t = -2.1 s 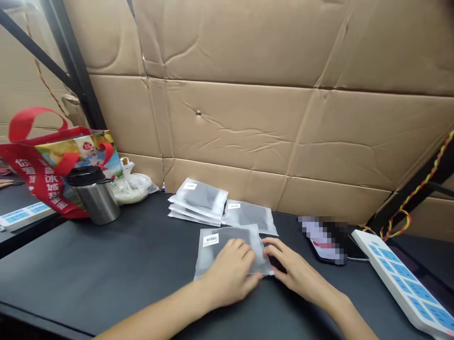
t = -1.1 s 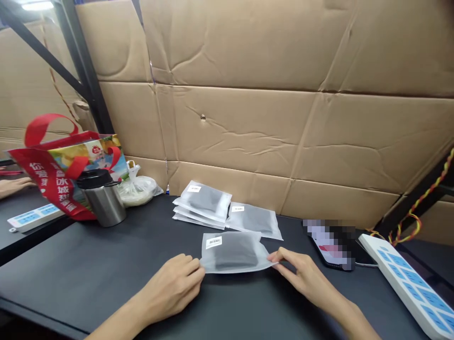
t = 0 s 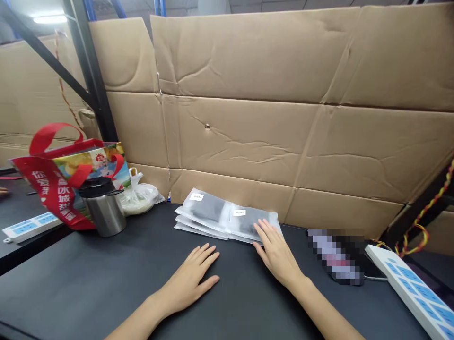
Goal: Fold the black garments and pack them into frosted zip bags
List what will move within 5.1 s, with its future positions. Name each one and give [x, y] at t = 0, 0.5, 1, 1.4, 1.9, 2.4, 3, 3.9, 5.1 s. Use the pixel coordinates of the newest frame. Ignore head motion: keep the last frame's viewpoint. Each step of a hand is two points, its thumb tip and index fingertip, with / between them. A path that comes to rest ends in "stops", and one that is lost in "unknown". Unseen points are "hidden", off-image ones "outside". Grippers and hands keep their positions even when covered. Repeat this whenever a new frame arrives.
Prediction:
left hand: [215, 278]/[222, 255] [201, 266]/[205, 246] stops
right hand: [256, 246]/[254, 228] [281, 276]/[275, 261] stops

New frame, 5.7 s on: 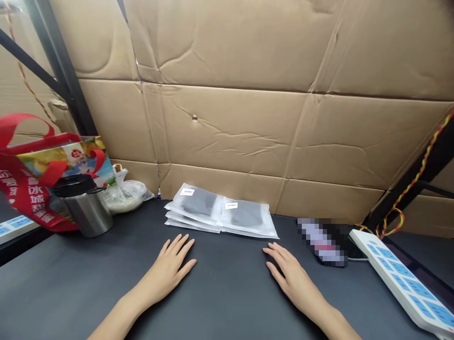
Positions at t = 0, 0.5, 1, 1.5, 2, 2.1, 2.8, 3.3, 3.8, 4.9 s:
frosted zip bag with label: [199, 201] [199, 201] [199, 201] [199, 201] [199, 201] [199, 201] [195, 203] [186, 197] [233, 262] [259, 266]
left hand: [193, 260]/[196, 241] [192, 261]/[196, 242] [192, 261]/[196, 241] [183, 239]/[192, 231] [164, 227]/[186, 230] [174, 233]/[187, 231] [189, 264]/[195, 246] [175, 247]/[180, 236] [203, 262]/[205, 249] [209, 273]/[217, 257]
right hand: [269, 264]/[264, 251] [269, 265]/[264, 251] [269, 265]/[264, 251] [285, 244]/[269, 237] [300, 241]/[276, 236] [278, 253]/[269, 241] [194, 222]/[192, 205] [209, 203]/[199, 189] [215, 270]/[207, 257] [221, 275]/[218, 279]

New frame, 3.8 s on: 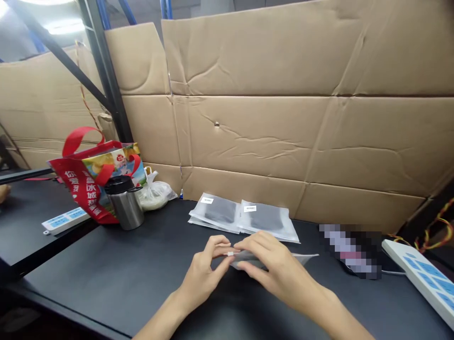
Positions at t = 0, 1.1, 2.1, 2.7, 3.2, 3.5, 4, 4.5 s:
frosted zip bag with label: [259, 259] [283, 265] [245, 254] [237, 265] [157, 238] stops
black garment: hidden hidden [259, 259] [244, 281] [264, 281] [264, 284] [264, 270] [264, 265]
left hand: [231, 256]/[232, 245] [236, 267]/[243, 253] [201, 257]/[201, 250] [219, 256]/[218, 254] [137, 235]/[123, 234] [240, 266]/[239, 262] [225, 253]/[226, 251] [210, 245]/[213, 241]
right hand: [245, 263]/[236, 251] [249, 269]/[245, 273] [273, 269]/[262, 270] [252, 286]/[238, 274] [254, 307]/[263, 286] [273, 285]/[267, 287] [310, 257]/[307, 250] [322, 259]/[319, 259]

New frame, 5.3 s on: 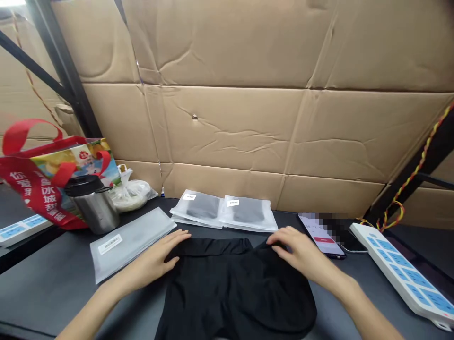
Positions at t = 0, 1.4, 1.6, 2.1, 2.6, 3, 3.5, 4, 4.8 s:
frosted zip bag with label: [199, 206] [199, 206] [196, 207] [186, 191] [220, 249] [212, 252] [218, 255] [222, 257] [216, 259]
black garment: [234, 290] [206, 302] stops
black garment: hidden hidden hidden hidden hidden hidden [224, 248] [227, 250] [221, 258]
left hand: [178, 259]/[190, 237] [193, 259]/[200, 242] [181, 244]/[184, 247] [176, 243]/[180, 242] [196, 241]/[199, 246] [193, 249]/[200, 252] [191, 259]/[197, 260] [187, 259]/[195, 262] [188, 267]/[195, 269]
right hand: [277, 249]/[269, 250] [238, 227]/[237, 225] [207, 221]/[209, 216] [199, 194]/[198, 196] [241, 240]/[234, 232] [229, 251]/[222, 251] [251, 255]/[243, 252] [266, 250]/[258, 252] [243, 269]/[237, 278]

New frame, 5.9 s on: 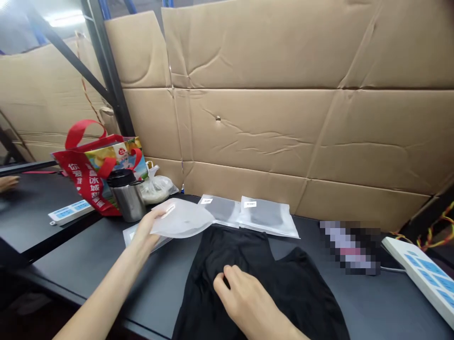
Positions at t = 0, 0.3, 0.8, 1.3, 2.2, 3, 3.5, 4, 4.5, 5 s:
frosted zip bag with label: [169, 231] [160, 229] stops
black garment: [228, 269] [228, 268] [228, 273] [253, 255] [256, 258] [265, 283] [265, 279] [269, 277] [273, 280] [253, 280]
right hand: [223, 294]/[217, 283] [208, 312]/[220, 287] [222, 301]/[221, 293] [274, 256]/[273, 251] [302, 254]/[301, 250] [313, 275]/[311, 274] [291, 253]/[294, 261] [309, 274]/[290, 258] [298, 253]/[288, 244] [277, 238]/[274, 238]

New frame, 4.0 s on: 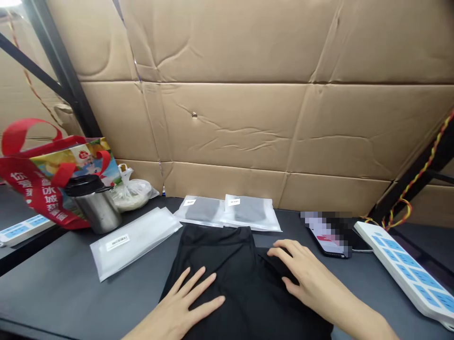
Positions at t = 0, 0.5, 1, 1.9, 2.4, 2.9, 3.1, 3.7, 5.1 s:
frosted zip bag with black garment: [201, 210] [201, 210] [201, 210] [197, 209] [218, 221] [255, 247] [226, 253] [246, 251] [246, 262]
black garment: [238, 285] [240, 289] [219, 293] stops
left hand: outside/[227, 299] [202, 315]/[220, 278] [208, 270]/[214, 243] unknown
right hand: [288, 269]/[271, 255] [278, 250]/[269, 241] [257, 236]/[256, 236] [200, 223]/[201, 213] [244, 207]/[238, 208] [214, 252]/[212, 254] [250, 247]/[245, 249] [290, 244]/[283, 242] [262, 271]/[253, 272]

